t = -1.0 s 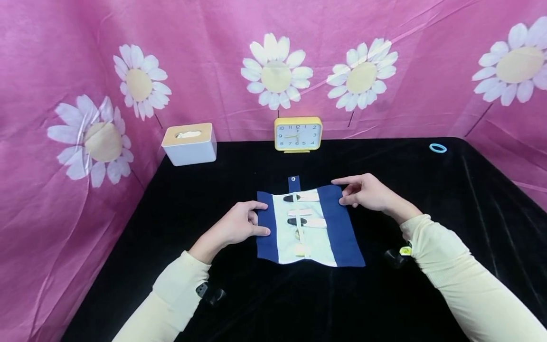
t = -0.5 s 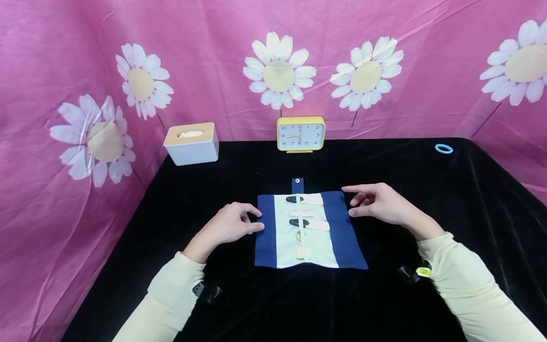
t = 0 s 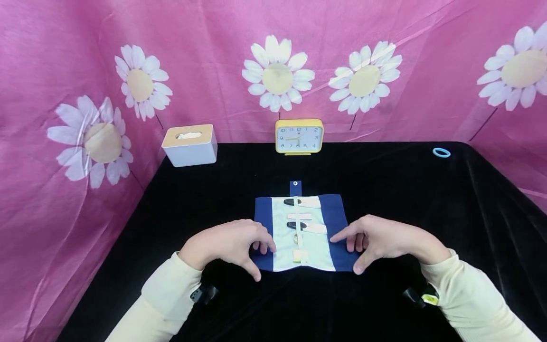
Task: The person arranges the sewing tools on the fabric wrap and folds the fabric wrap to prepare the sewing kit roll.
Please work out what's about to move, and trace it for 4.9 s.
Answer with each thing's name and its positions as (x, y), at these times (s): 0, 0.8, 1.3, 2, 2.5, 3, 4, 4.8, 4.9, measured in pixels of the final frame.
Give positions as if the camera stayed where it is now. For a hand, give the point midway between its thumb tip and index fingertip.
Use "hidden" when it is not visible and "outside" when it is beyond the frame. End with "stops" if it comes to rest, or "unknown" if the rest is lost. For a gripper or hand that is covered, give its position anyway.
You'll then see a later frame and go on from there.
navy blue fabric sewing kit wrap: (303, 233) (303, 231) (305, 234) (305, 235) (306, 236) (305, 236) (309, 249) stops
left hand: (272, 268) (273, 259) (275, 251) (273, 236) (281, 240) (283, 264) (280, 251) (273, 250) (278, 254)
right hand: (349, 258) (346, 261) (357, 249) (348, 234) (343, 246) (343, 259) (347, 245) (343, 254) (341, 259)

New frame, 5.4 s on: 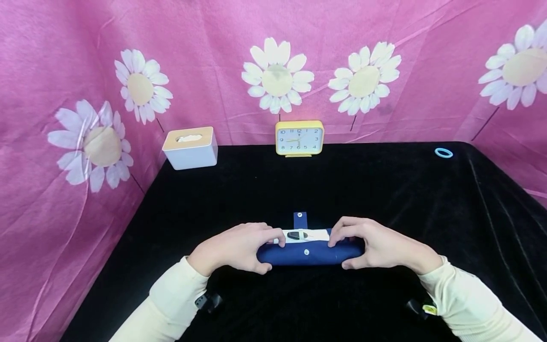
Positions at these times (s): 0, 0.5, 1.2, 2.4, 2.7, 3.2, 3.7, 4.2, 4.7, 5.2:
navy blue fabric sewing kit wrap: (309, 251) (310, 264) stops
left hand: (282, 261) (281, 272) (276, 264) (280, 254) (280, 253) (280, 253) (280, 253) (281, 253) (292, 250) (296, 251)
right hand: (343, 262) (350, 272) (340, 258) (334, 242) (321, 231) (313, 227) (308, 222) (306, 233) stops

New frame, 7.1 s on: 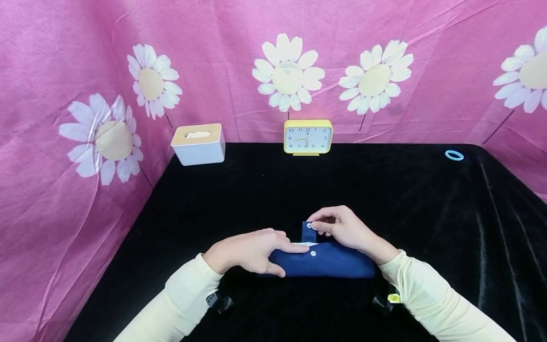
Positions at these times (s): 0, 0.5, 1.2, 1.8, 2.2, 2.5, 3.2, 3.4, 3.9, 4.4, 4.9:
left hand: (303, 266) (303, 254) (301, 249) (299, 246) (296, 243) (296, 244) (295, 243) (295, 243) (295, 243) (295, 243) (291, 238)
right hand: (316, 227) (314, 237) (314, 247) (312, 246) (313, 248) (312, 250) (309, 253) (309, 253) (311, 249) (305, 243) (304, 245)

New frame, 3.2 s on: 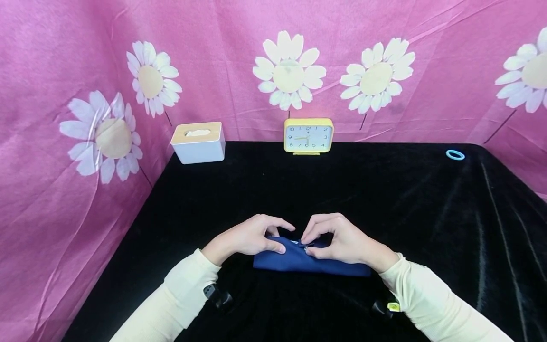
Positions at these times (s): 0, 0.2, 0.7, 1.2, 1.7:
right hand: (309, 253) (309, 252) (311, 249) (305, 242) (305, 245)

